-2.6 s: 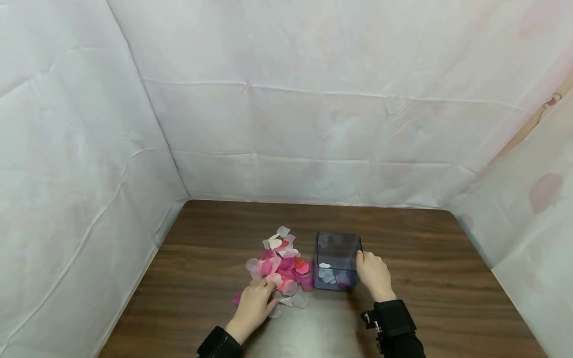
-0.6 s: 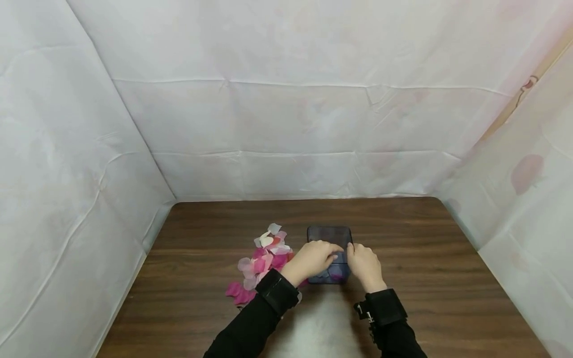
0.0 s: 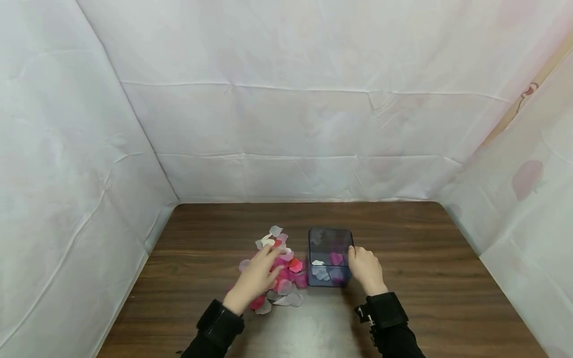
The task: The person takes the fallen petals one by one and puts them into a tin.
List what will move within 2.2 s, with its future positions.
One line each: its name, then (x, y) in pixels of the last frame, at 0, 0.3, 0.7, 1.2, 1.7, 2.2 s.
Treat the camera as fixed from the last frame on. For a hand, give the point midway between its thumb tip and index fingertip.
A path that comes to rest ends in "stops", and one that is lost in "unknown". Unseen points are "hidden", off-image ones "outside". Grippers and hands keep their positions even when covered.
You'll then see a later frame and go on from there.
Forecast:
magenta petal: hidden hidden (250, 295) (259, 269) (294, 251) hidden
red petal: (258, 302) (258, 302) (258, 302) (269, 313) (267, 319) hidden
left hand: (284, 264) (255, 296) (251, 304) (260, 283) (297, 246) unknown

